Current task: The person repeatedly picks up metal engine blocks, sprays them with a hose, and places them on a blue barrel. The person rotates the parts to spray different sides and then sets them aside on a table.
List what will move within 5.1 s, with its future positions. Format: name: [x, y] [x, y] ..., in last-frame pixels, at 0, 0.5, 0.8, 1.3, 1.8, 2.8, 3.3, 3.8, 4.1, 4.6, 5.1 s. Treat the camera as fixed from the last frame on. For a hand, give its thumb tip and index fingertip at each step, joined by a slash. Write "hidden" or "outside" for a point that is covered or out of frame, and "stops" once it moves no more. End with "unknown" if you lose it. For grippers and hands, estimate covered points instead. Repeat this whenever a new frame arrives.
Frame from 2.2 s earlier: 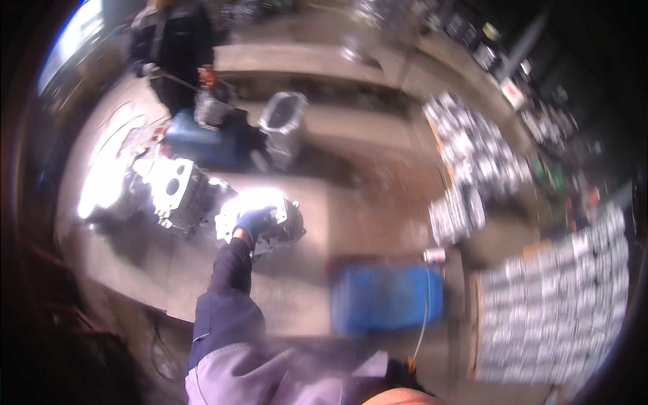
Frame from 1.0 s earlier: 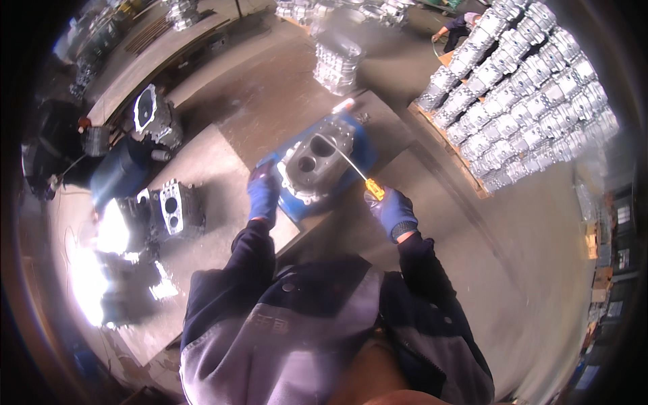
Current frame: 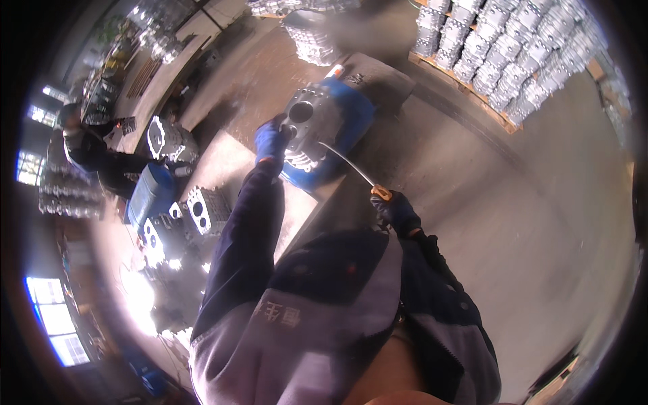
orange spray gun with long metal nozzle: [381, 192] [379, 201] [380, 202] [369, 195] [390, 201] [374, 207] [369, 210] [375, 214] [384, 202] [364, 195] [364, 198]
silver metal engine block: [310, 124] [310, 123] [306, 130] [302, 128] [296, 130] stops
left hand: [286, 128]/[284, 119] [313, 132]/[309, 117] [294, 140]/[298, 127] [297, 132]/[305, 118] [304, 122]/[307, 121] [304, 122]/[306, 118] [308, 123]/[309, 115] [300, 125]/[303, 119] [292, 134]/[294, 129] [301, 139]/[300, 134] [299, 141]/[291, 135]
right hand: [379, 194]/[383, 196] [376, 206]/[375, 207] [374, 202]/[376, 209] [367, 196]/[366, 205] [374, 206]/[372, 206] [358, 209]/[359, 214] [357, 221]/[359, 216] [366, 222]/[364, 212] [370, 210]/[369, 209] [352, 197]/[353, 197] [356, 202]/[353, 202]

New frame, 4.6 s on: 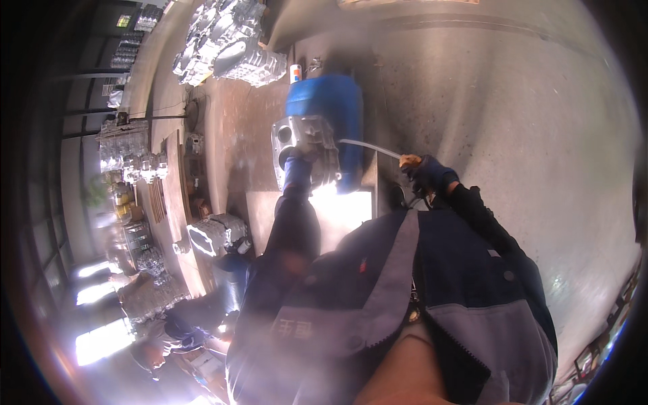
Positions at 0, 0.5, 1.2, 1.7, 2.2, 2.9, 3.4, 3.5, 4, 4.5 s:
orange spray gun with long metal nozzle: [408, 160] [410, 162] [398, 152] [402, 151] [387, 142] [397, 137] [423, 162] [427, 140] [409, 151] [418, 155]
silver metal engine block: [306, 153] [306, 152] [304, 153] [304, 154] [305, 153] [305, 154] [310, 153] [310, 151] [293, 160] hidden
left hand: [317, 154]/[312, 150] [317, 155]/[306, 154] [310, 156]/[301, 153] [309, 158]/[299, 154] [311, 158]/[301, 152] [317, 153]/[309, 150] [290, 141]/[297, 136] [287, 130]/[295, 130] [318, 126]/[316, 123] unknown
right hand: [399, 170]/[400, 169] [406, 171]/[403, 172] [391, 164]/[393, 164] [392, 161]/[393, 165] [384, 147]/[389, 159] [385, 146]/[387, 153] [421, 169]/[424, 167] [424, 165]/[426, 161] [403, 164]/[403, 161] [415, 166]/[409, 154]

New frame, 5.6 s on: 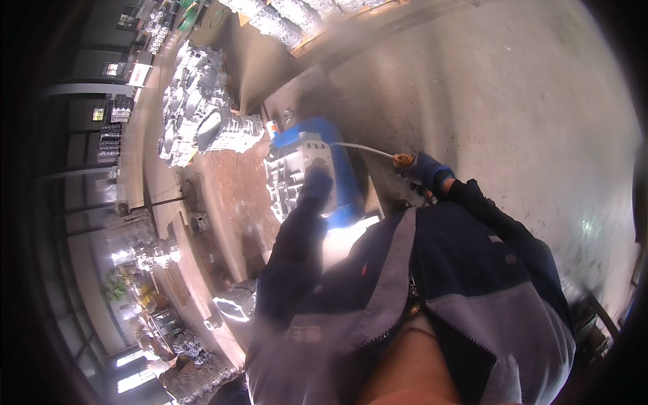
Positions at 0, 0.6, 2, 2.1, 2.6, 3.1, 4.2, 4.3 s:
orange spray gun with long metal nozzle: [402, 160] [400, 160] [389, 155] [382, 157] [372, 154] [410, 144] [387, 162] [385, 153]
silver metal engine block: hidden hidden hidden hidden hidden [288, 176] [313, 191] [311, 192]
right hand: [393, 172]/[392, 168] [391, 173]/[396, 174] [378, 167]/[391, 173] [375, 169]/[389, 175] [369, 167]/[382, 174] [406, 163]/[408, 164] [385, 170]/[383, 170] [387, 169]/[387, 169]

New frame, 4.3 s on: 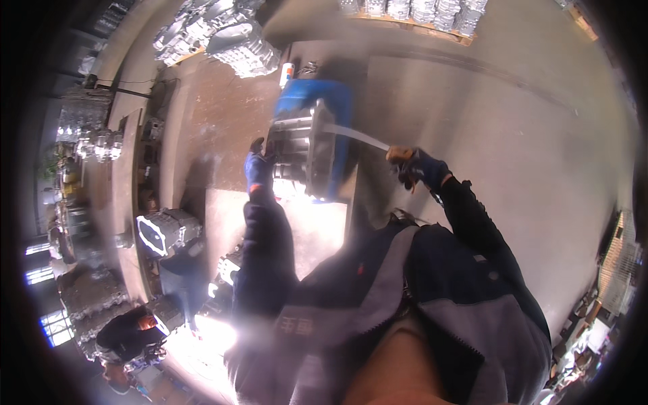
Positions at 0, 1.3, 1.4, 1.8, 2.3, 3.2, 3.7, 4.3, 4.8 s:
orange spray gun with long metal nozzle: [399, 154] [399, 166] [400, 171] [371, 189] [394, 162] [398, 138] [431, 126] [444, 129] [449, 125]
silver metal engine block: [302, 150] [283, 147] [284, 148] [290, 146] [291, 142] [293, 147] [310, 150] [222, 38] [219, 40]
left hand: [277, 147]/[272, 140] [260, 162]/[253, 149] [261, 160]/[254, 149] [255, 155]/[259, 152] [269, 160]/[262, 148] [265, 157]/[258, 158] [281, 146]/[285, 141] [218, 20]/[218, 20] [221, 14]/[217, 23]
right hand: [394, 168]/[392, 168] [387, 184]/[389, 181] [396, 182]/[398, 182] [374, 201]/[375, 192] [387, 172]/[392, 169] [399, 153]/[398, 152] [427, 136]/[427, 138] [440, 126]/[439, 137] [432, 119]/[431, 127]

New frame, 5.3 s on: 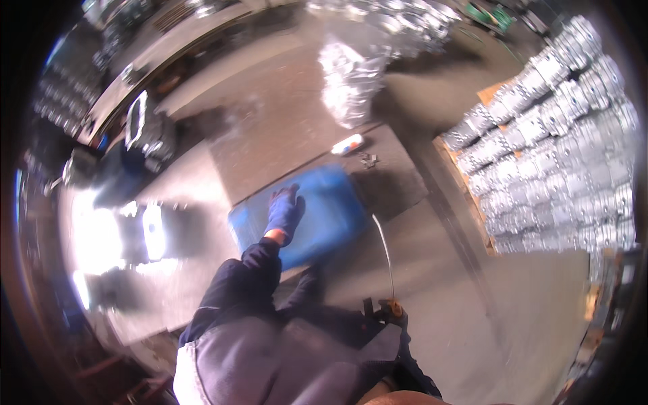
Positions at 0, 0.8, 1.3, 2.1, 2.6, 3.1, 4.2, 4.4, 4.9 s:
orange spray gun with long metal nozzle: [396, 308] [323, 314] [307, 329] [337, 361] [329, 282] [309, 333] [297, 328] [297, 327] [285, 337]
silver metal engine block: [167, 232] [156, 229] [173, 234] [278, 230] [269, 240] [269, 240] [296, 224] [291, 228] [272, 225]
left hand: [302, 198]/[297, 184] [173, 242]/[167, 238] [179, 238]/[177, 237] [301, 246]/[304, 233] [221, 256]/[219, 241] [202, 266]/[204, 263] [298, 225]/[305, 205] [283, 223]/[299, 204] [273, 226]/[287, 205]
right hand: [383, 299]/[382, 293] [315, 313]/[317, 304] [298, 331]/[307, 322] [325, 359]/[331, 353] [316, 289]/[333, 289] [294, 336]/[306, 329] [282, 328]/[285, 326] [286, 326]/[287, 324] [277, 340]/[282, 334]

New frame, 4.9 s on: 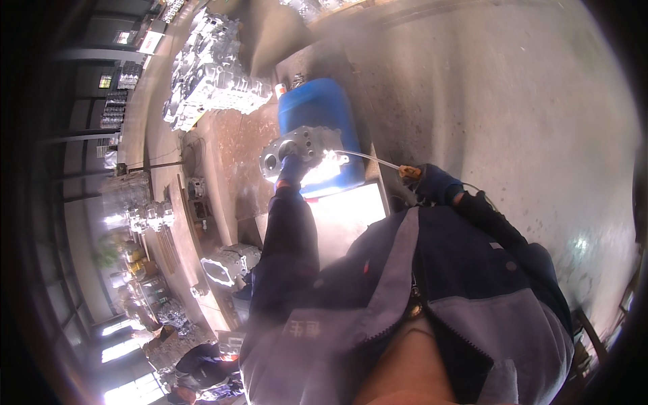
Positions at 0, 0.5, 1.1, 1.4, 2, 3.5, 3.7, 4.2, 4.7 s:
orange spray gun with long metal nozzle: [409, 171] [421, 160] [408, 149] [428, 161] [405, 162] [398, 154] [405, 148] [397, 155] [394, 141]
left hand: [313, 159]/[303, 146] [304, 153]/[303, 144] [300, 152]/[302, 140] [302, 141]/[301, 134] [318, 154]/[308, 147] [311, 167]/[301, 156] [312, 166]/[300, 154] [308, 168]/[299, 156] [314, 166]/[305, 158]
right hand: [408, 180]/[408, 176] [411, 175]/[408, 173] [400, 160]/[407, 166] [422, 180]/[421, 172] [401, 167]/[405, 170] [395, 160]/[398, 166] [397, 157]/[402, 165] [393, 159]/[396, 163] [386, 144]/[389, 152]

